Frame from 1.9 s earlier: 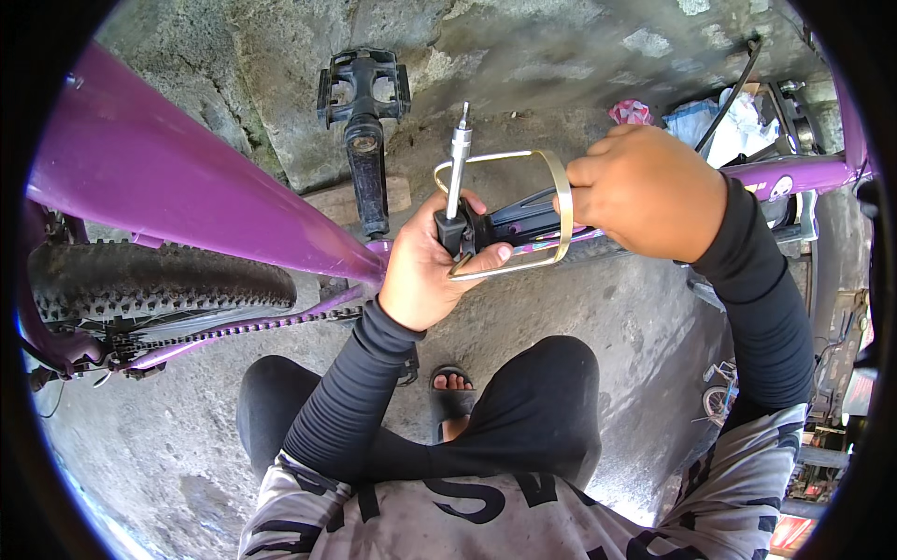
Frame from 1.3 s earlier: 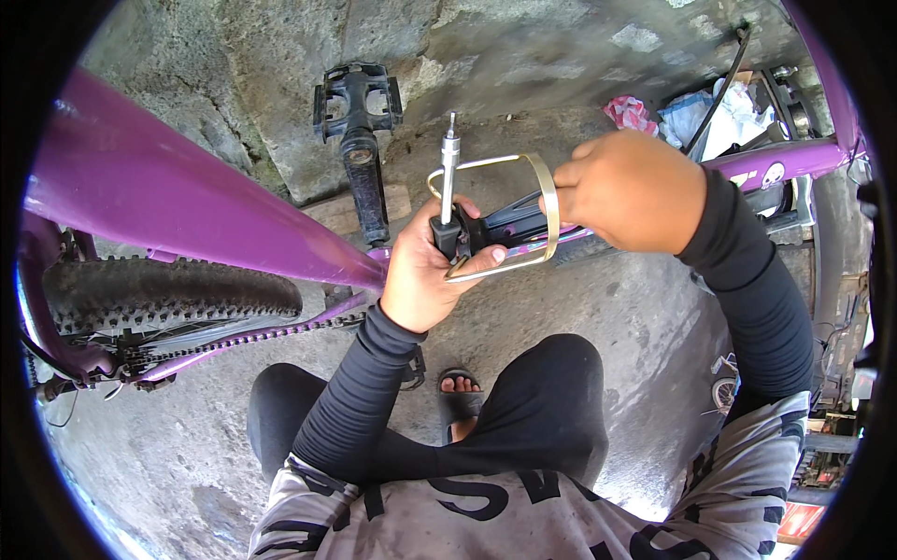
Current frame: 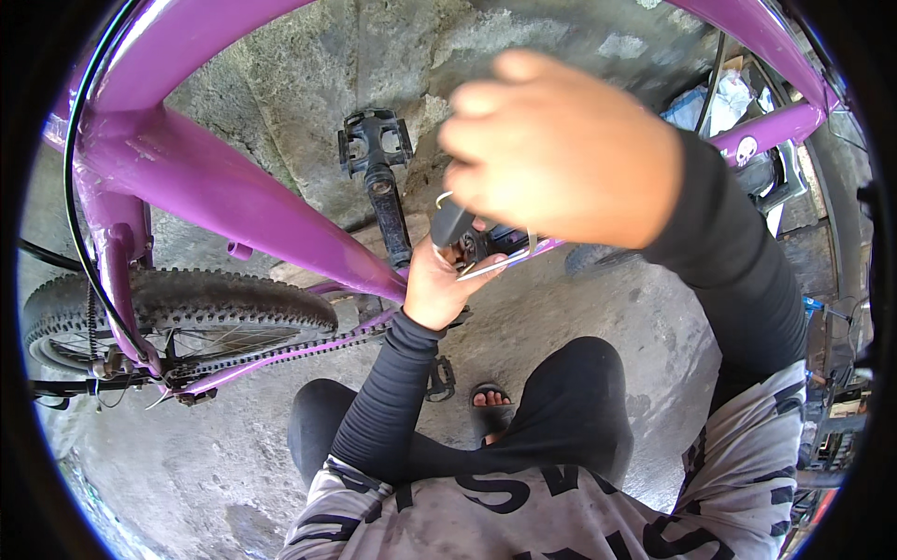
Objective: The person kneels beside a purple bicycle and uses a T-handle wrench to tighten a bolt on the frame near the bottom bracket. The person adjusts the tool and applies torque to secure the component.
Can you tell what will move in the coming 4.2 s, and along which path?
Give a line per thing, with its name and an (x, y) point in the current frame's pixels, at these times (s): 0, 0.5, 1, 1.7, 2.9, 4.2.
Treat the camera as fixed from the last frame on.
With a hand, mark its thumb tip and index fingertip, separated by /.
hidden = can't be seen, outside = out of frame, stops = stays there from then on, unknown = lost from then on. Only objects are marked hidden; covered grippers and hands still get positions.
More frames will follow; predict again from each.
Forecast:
black-handled socket driver: (454, 220) (727, 139) (501, 121) (512, 134) (456, 193) (466, 211)
right hand: (503, 197)/(482, 183) (781, 148)/(710, 74) (503, 147)/(450, 105) (518, 176)/(477, 100) (467, 206)/(408, 177) (431, 246)/(359, 205)

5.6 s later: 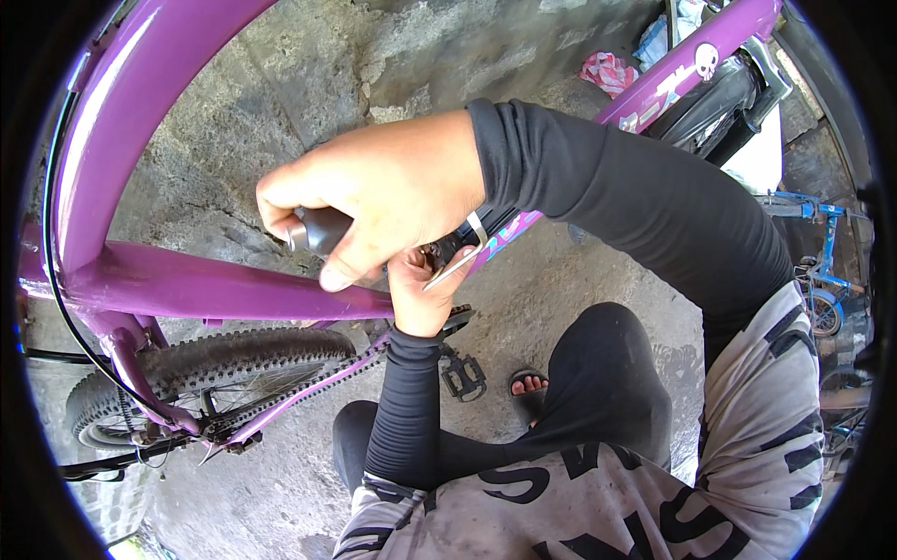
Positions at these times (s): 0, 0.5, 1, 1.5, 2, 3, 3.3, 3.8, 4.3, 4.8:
black-handled socket driver: (357, 227) (370, 207) (388, 215) (403, 218) (370, 217) (367, 207) (362, 219) (367, 213) (390, 199) (333, 207)
right hand: (335, 281)/(305, 252) (318, 237)/(313, 239) (314, 271)/(332, 261) (322, 253)/(320, 255) (349, 281)/(332, 224) (327, 255)/(293, 202) (338, 277)/(318, 229) (329, 253)/(318, 229) (341, 257)/(335, 244) (295, 244)/(317, 219)

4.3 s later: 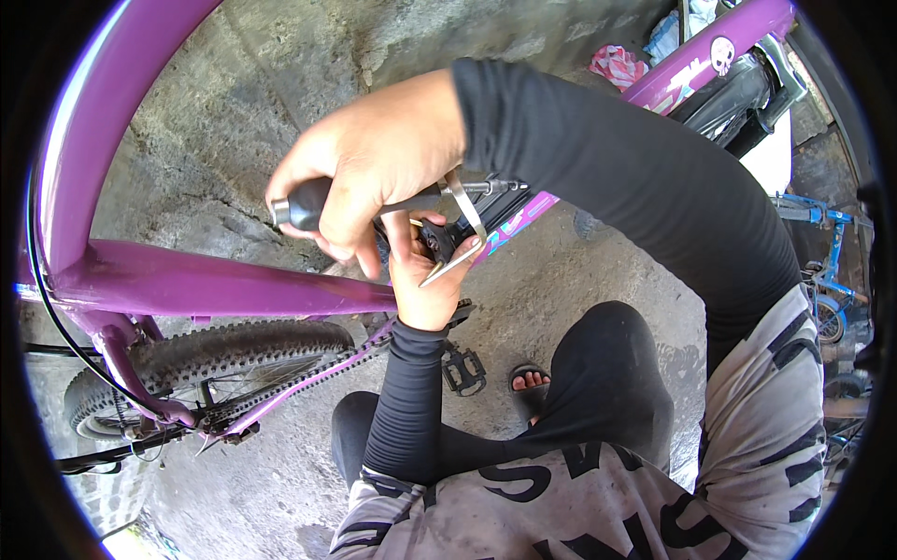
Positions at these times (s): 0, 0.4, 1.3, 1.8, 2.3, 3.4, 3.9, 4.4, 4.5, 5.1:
black-handled socket driver: (385, 197) (326, 205) (371, 220) (380, 210) (361, 216) (406, 136) (368, 162) (385, 197) (382, 183) (381, 215)
left hand: (477, 243)/(438, 222) (482, 244)/(457, 216) (477, 241)/(441, 224) (480, 237)/(444, 221) (484, 239)/(449, 217) (485, 238)/(451, 221) (482, 238)/(448, 221) (486, 233)/(451, 213) (490, 238)/(459, 209) (490, 239)/(458, 216)
right hand: (334, 257)/(329, 243) (287, 243)/(311, 217) (295, 246)/(323, 251) (314, 232)/(300, 234) (292, 241)/(285, 247) (373, 110)/(303, 121) (355, 184)/(300, 183) (374, 242)/(321, 207) (365, 217)/(323, 177) (350, 245)/(325, 243)

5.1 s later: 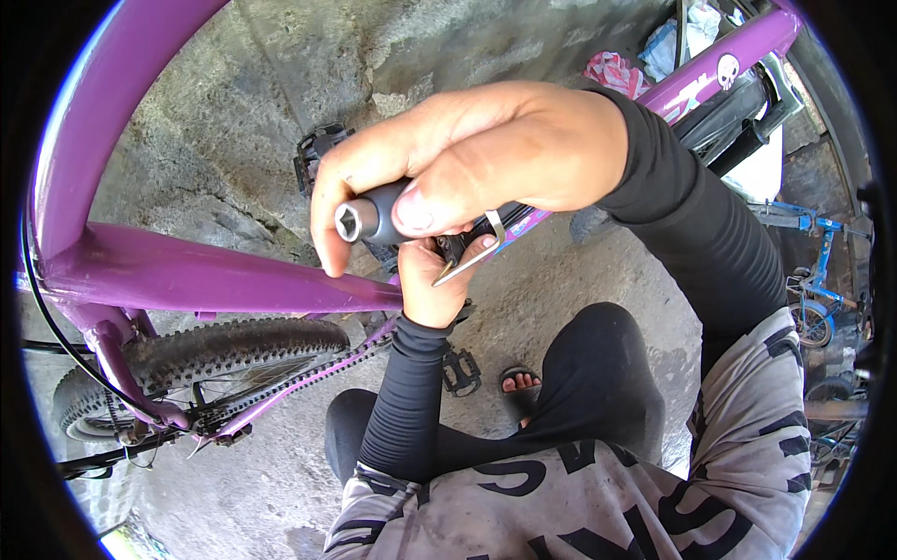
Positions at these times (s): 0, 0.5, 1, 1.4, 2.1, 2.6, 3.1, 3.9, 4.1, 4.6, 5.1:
black-handled socket driver: (413, 213) (399, 166) (417, 157) (394, 167) (393, 163) (403, 150) (405, 164) (406, 164) (400, 170) (418, 175) (441, 173)
small silver bolt: hidden hidden hidden hidden hidden hidden (255, 470) (463, 285) (422, 260) (439, 202) (463, 165)
left hand: (493, 240)/(462, 217) (494, 237)/(461, 203) (495, 238)/(460, 220) (496, 238)/(459, 218) (497, 245)/(444, 207) (428, 401)/(419, 383) (262, 503)/(227, 487) (468, 313)/(409, 233) (423, 288)/(372, 243) (458, 215)/(420, 188) (267, 165)/(343, 114)
right hand: (387, 242)/(347, 240) (373, 199)/(336, 159) (405, 201)/(346, 195) (367, 203)/(326, 187) (395, 183)/(322, 146) (440, 170)/(374, 122) (438, 171)/(392, 125) (437, 176)/(402, 142) (447, 196)/(426, 186) (464, 229)/(448, 204) (502, 170)/(489, 162)

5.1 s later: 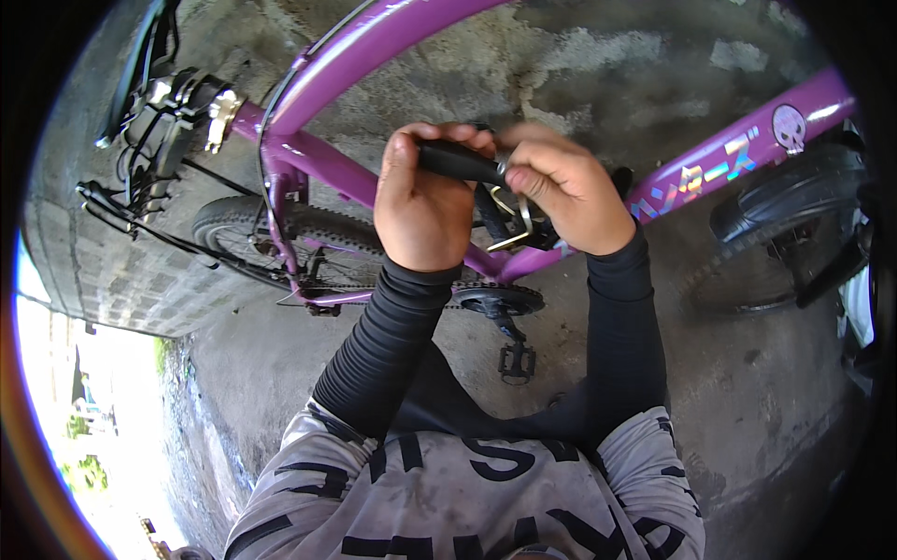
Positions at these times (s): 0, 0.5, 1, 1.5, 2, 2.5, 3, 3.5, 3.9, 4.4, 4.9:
black-handled socket driver: (479, 168) (495, 175) (480, 169) (476, 173) (490, 175) (497, 178) (484, 172) (470, 165) (475, 167) (491, 170) (493, 167)
small silver bolt: (502, 168) (763, 219) (634, 291) (592, 310) hidden hidden hidden hidden hidden hidden hidden
left hand: (385, 139)/(425, 124) (393, 141)/(423, 149) (370, 133)/(403, 139) (377, 144)/(399, 149) (390, 145)/(428, 150) (379, 144)/(419, 149) (395, 124)/(420, 137) (406, 102)/(407, 141) (412, 111)/(412, 144) (398, 125)/(442, 129) (385, 139)/(418, 125)
right hand: (514, 174)/(520, 170) (760, 235)/(738, 205) (599, 333)/(600, 332) (612, 309)/(610, 304) (677, 190)/(741, 196) (638, 218)/(649, 143) (638, 226)/(603, 145) (619, 214)/(603, 143) (627, 222)/(598, 149) (637, 232)/(609, 159) (648, 239)/(627, 168)

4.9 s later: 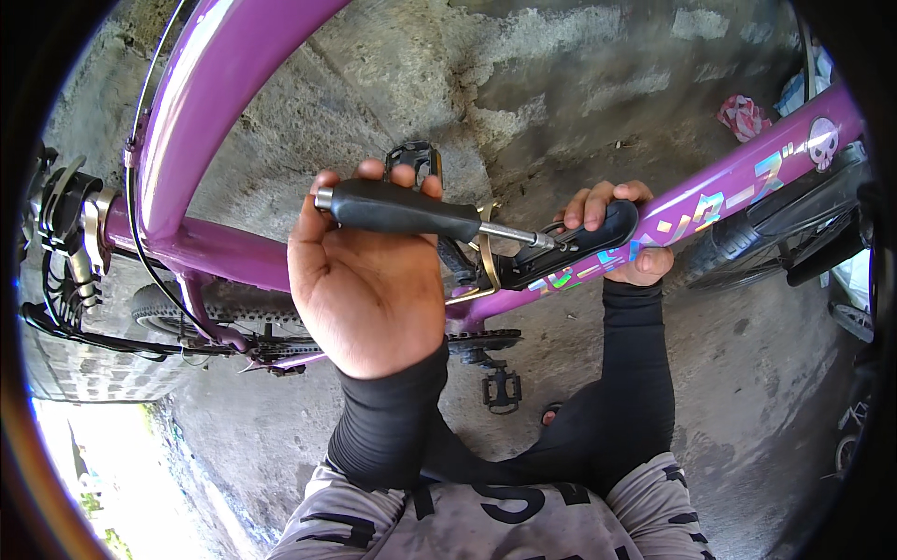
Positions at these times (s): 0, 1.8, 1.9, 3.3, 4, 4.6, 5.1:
black-handled socket driver: (446, 220) (455, 244) (456, 250) (442, 234) (439, 229) (437, 239) (434, 230)
left hand: (291, 207)/(331, 180) (279, 203)/(335, 210) (279, 213)/(335, 223) (256, 257)/(333, 204) (269, 243)/(338, 194) (361, 268)/(365, 221) (354, 251)/(346, 195)
right hand: (649, 270)/(619, 186) (642, 270)/(610, 196) (642, 271)/(610, 196) (632, 264)/(592, 182) (635, 264)/(598, 180) (630, 260)/(593, 181) (631, 256)/(592, 177)

